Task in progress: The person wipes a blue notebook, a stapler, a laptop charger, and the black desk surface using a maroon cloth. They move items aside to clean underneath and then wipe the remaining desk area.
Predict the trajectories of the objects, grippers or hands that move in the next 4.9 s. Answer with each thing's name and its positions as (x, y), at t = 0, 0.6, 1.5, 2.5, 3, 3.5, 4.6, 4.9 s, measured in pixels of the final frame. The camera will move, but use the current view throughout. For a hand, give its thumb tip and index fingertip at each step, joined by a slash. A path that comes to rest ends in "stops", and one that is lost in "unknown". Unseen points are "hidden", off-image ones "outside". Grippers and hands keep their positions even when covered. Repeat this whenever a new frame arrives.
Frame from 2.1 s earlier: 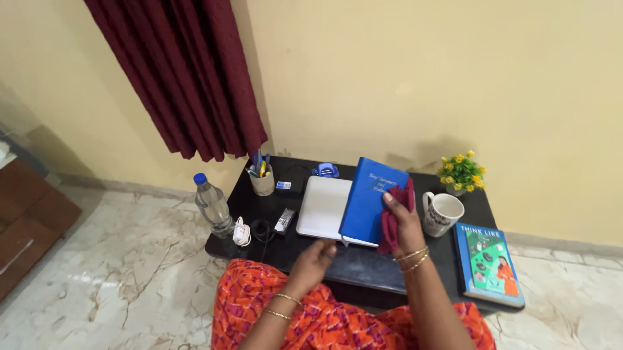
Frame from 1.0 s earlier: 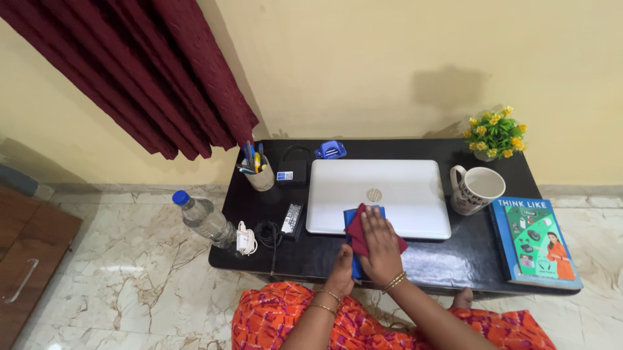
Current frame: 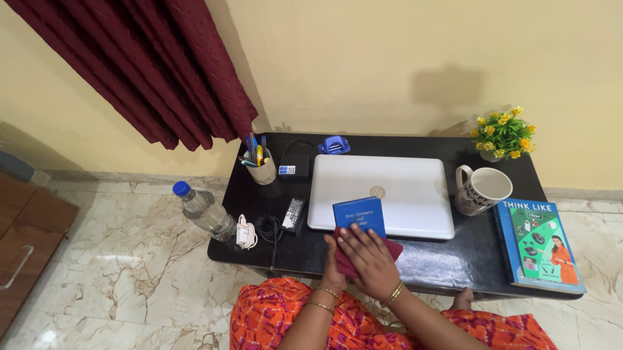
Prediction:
small blue notebook: (360, 226) (358, 238) (364, 243) (369, 246) (329, 221) (361, 243) (351, 225) (366, 250)
maroon wiping cloth: (352, 253) (364, 229) (379, 218) (378, 219) (349, 252) (370, 221) (360, 240) (374, 225)
left hand: (323, 239)/(356, 230) (343, 244)/(358, 238) (370, 252)/(366, 234) (374, 253)/(369, 230) (312, 231)/(328, 221) (352, 236)/(353, 230) (335, 233)/(346, 222) (354, 242)/(363, 233)
right hand: (355, 272)/(341, 238) (367, 249)/(366, 211) (379, 231)/(387, 199) (382, 242)/(379, 203) (355, 270)/(335, 236) (377, 238)/(370, 206) (364, 253)/(354, 220) (373, 240)/(373, 207)

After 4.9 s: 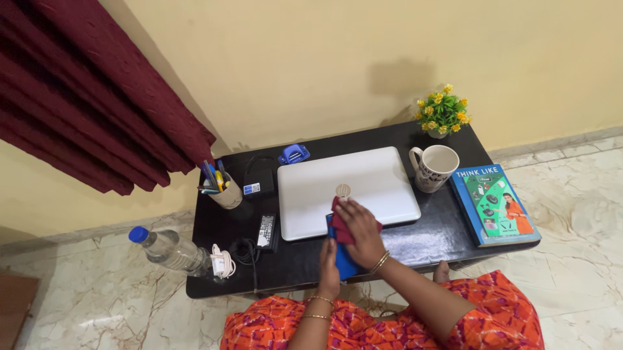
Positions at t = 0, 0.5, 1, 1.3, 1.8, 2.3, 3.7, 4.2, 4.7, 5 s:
small blue notebook: (343, 248) (315, 233) (301, 230) (309, 225) (419, 199) (501, 209) (479, 195) (482, 197) (495, 201) (495, 201)
maroon wiping cloth: (343, 223) (330, 232) (331, 247) (360, 242) (460, 236) (530, 245) (487, 198) (488, 202) (461, 207) (404, 216)
left hand: (330, 242)/(338, 232) (296, 240)/(310, 228) (287, 239)/(303, 226) (289, 232)/(302, 222) (332, 238)/(343, 231) (329, 233)/(338, 230) (333, 236)/(341, 232) (337, 237)/(345, 235) (343, 235)/(350, 234) (360, 252)/(359, 247)
right hand: (345, 237)/(338, 205) (336, 250)/(320, 217) (339, 265)/(317, 238) (352, 217)/(342, 223) (442, 213)/(443, 202) (520, 216)/(522, 217) (464, 214)/(503, 186) (468, 220)/(501, 187) (444, 190)/(478, 158) (388, 192)/(405, 165)

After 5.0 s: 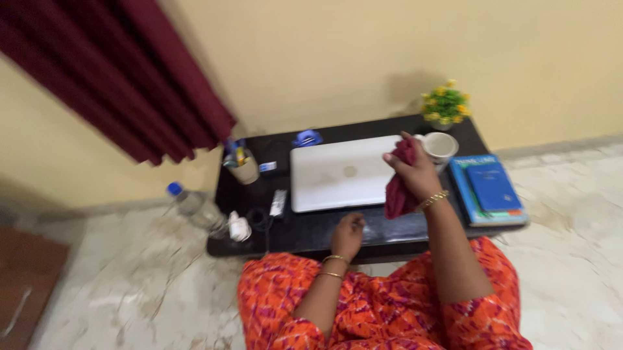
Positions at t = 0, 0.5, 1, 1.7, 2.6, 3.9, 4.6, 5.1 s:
maroon wiping cloth: (400, 180) (383, 207) (374, 213) (367, 213) (351, 206) (361, 210) (354, 211) (360, 203)
blue hole punch (stapler): (308, 139) (308, 139) (308, 139) (308, 139) (301, 114) (295, 206) (299, 206) (316, 193)
left hand: (360, 220)/(360, 216) (280, 195)/(276, 189) (277, 213)/(258, 209) (292, 161)/(283, 149) (299, 113)/(292, 109) (290, 192)/(303, 185) (279, 192)/(306, 185) (289, 187)/(317, 179)
right hand: (386, 157)/(403, 135) (367, 187)/(377, 176) (357, 196)/(370, 178) (350, 199)/(360, 183) (340, 212)/(346, 195) (358, 183)/(360, 178) (349, 187)/(354, 174) (364, 181)/(360, 174)

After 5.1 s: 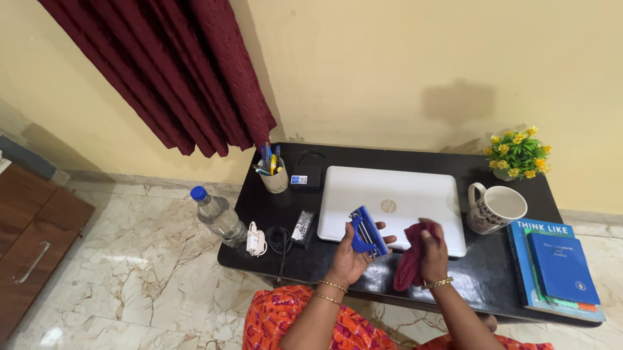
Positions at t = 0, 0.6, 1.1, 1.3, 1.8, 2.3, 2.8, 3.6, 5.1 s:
maroon wiping cloth: (414, 256) (408, 253) (397, 271) (401, 264) (403, 261) (402, 266) (402, 271) (412, 254) (394, 251)
blue hole punch (stapler): (367, 232) (374, 234) (389, 235) (402, 224) (401, 224) (398, 229) (386, 241) (388, 264) (382, 264)
left hand: (343, 224)/(374, 219) (365, 224)/(373, 223) (382, 235)/(382, 223) (392, 238)/(379, 210) (449, 305)/(435, 258) (444, 302)/(435, 264) (391, 242)/(377, 221) (387, 246)/(393, 244) (377, 239)/(392, 239)
right hand: (425, 233)/(420, 222) (413, 233)/(413, 223) (381, 257)/(385, 235) (389, 243)/(388, 230) (392, 237)/(396, 226) (391, 239)/(394, 229) (386, 251)/(392, 244) (412, 230)/(425, 212) (384, 245)/(391, 220)

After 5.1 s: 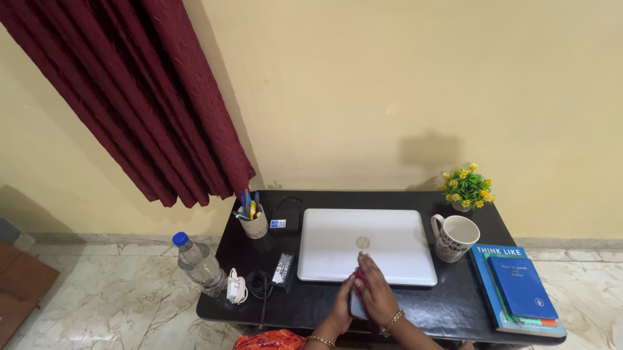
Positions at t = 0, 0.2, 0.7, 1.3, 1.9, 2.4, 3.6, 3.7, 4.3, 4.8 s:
maroon wiping cloth: (364, 286) (340, 298) (368, 300) (374, 283) (387, 266) (386, 281) (366, 269) (368, 271) (380, 247) (390, 251)
blue hole punch (stapler): (356, 301) (341, 280) (358, 305) (324, 274) (352, 292) (361, 311) (353, 309) (354, 310) (352, 307) (342, 300)
translucent hole punch base cover: (357, 303) (342, 272) (360, 307) (324, 273) (352, 292) (361, 311) (353, 309) (354, 310) (352, 307) (342, 300)
left hand: (350, 277)/(364, 276) (330, 272)/(348, 271) (351, 281)/(365, 276) (306, 264)/(331, 263) (330, 270)/(359, 275) (346, 274)/(375, 294) (332, 273)/(365, 290) (335, 272)/(367, 292) (332, 272)/(369, 269) (316, 269)/(355, 259)
right hand: (355, 280)/(359, 255) (338, 307)/(336, 276) (357, 280)/(361, 252) (406, 254)/(384, 248) (424, 243)/(398, 229) (404, 250)/(377, 239) (379, 269)/(374, 275) (378, 270)/(374, 275) (387, 263)/(386, 245) (399, 262)/(394, 259)

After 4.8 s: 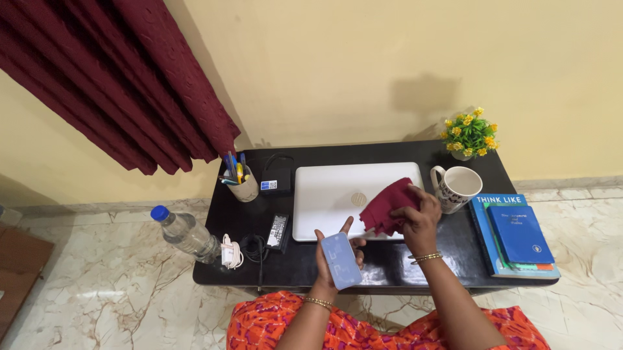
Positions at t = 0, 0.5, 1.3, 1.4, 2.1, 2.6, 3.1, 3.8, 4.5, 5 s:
maroon wiping cloth: (389, 207) (363, 221) (357, 228) (356, 229) (364, 227) (346, 266) (368, 260) (367, 249) (366, 237) (366, 237)
blue hole punch (stapler): (341, 260) (347, 263) (347, 265) (345, 265) (344, 255) (334, 251) (337, 255) (360, 274) (360, 271) (343, 263)
translucent hole punch base cover: (341, 260) (347, 263) (347, 265) (345, 265) (344, 255) (334, 250) (337, 255) (366, 274) (370, 274) (401, 259)
left hand: (313, 231)/(352, 217) (325, 231)/(358, 243) (330, 231)/(356, 246) (327, 230)/(354, 244) (323, 226)/(346, 234) (317, 228)/(328, 234) (319, 225)/(335, 229) (361, 240)/(371, 242) (354, 240)/(364, 246) (334, 228)/(339, 242)
right hand: (399, 218)/(393, 215) (371, 238)/(370, 239) (357, 250)/(356, 213) (359, 249)/(356, 218) (377, 237)/(374, 215) (363, 284)/(341, 270) (368, 250)/(369, 230) (365, 231)/(369, 242) (372, 230)/(377, 245) (412, 206)/(406, 229)

